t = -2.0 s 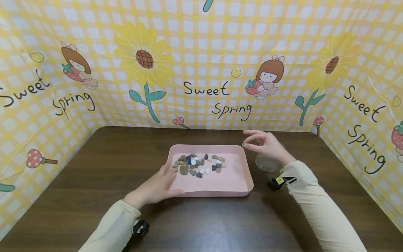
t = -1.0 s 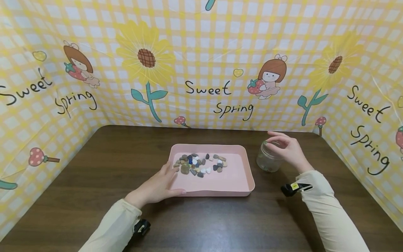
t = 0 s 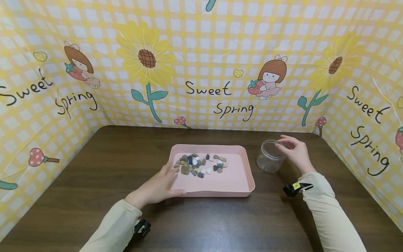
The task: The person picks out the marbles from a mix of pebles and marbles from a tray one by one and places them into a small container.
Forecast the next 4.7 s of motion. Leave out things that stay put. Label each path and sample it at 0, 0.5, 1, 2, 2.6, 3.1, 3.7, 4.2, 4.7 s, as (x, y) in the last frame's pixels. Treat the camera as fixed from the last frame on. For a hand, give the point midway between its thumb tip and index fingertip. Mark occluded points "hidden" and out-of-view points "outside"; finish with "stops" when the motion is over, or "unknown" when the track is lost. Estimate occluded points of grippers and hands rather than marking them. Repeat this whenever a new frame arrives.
right hand: (269, 142) (271, 142) (264, 136) (214, 142) (198, 152) (194, 159) (191, 164) stops

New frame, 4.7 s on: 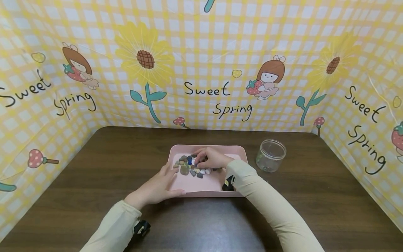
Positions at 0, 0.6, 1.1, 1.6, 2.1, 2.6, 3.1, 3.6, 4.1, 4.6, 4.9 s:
blue glass marble: (196, 165) (196, 160) (199, 155) (204, 153) (208, 149) (214, 148) (221, 146) (235, 144) (251, 142) (264, 142) (270, 142)
right hand: (190, 164) (191, 159) (193, 155) (198, 152) (203, 149) (208, 147) (215, 146) (228, 144) (244, 141) (257, 141) (262, 142)

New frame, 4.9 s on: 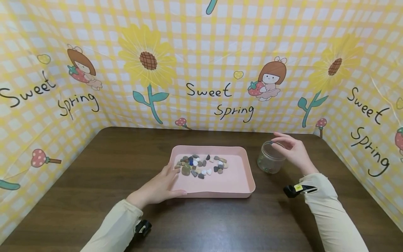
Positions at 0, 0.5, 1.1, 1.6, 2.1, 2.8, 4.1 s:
right hand: (264, 142) (268, 143) (270, 145) (263, 138) (234, 137) (201, 148) (188, 165)

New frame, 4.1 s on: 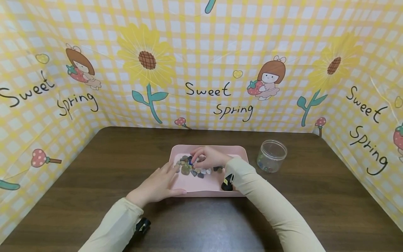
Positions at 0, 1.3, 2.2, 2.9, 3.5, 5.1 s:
clear greenish glass marble: (193, 167) (194, 163) (199, 154) (205, 151) (213, 147) (245, 146)
right hand: (187, 165) (188, 162) (193, 154) (200, 150) (208, 146) (238, 145)

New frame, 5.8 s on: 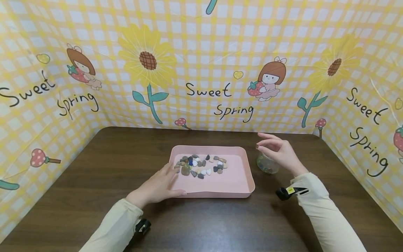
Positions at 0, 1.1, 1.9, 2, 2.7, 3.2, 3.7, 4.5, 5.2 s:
clear greenish glass marble: (257, 147) (271, 147) (267, 149) (267, 149) hidden hidden hidden hidden hidden
right hand: (251, 146) (264, 146) (260, 148) (260, 149) (256, 142) (232, 141) (215, 144) (196, 152) (188, 157)

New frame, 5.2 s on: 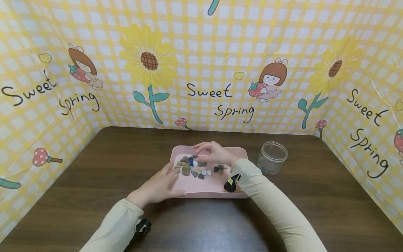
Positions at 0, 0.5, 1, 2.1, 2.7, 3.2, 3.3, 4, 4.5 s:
yellow glass marble: (188, 165) (188, 165) (188, 165) (190, 162) (194, 158) (199, 155) (200, 155) (206, 153) (212, 152)
right hand: (189, 157) (185, 163) (184, 166) (184, 162) (188, 159) (193, 155) (194, 154) (200, 151) (206, 151)

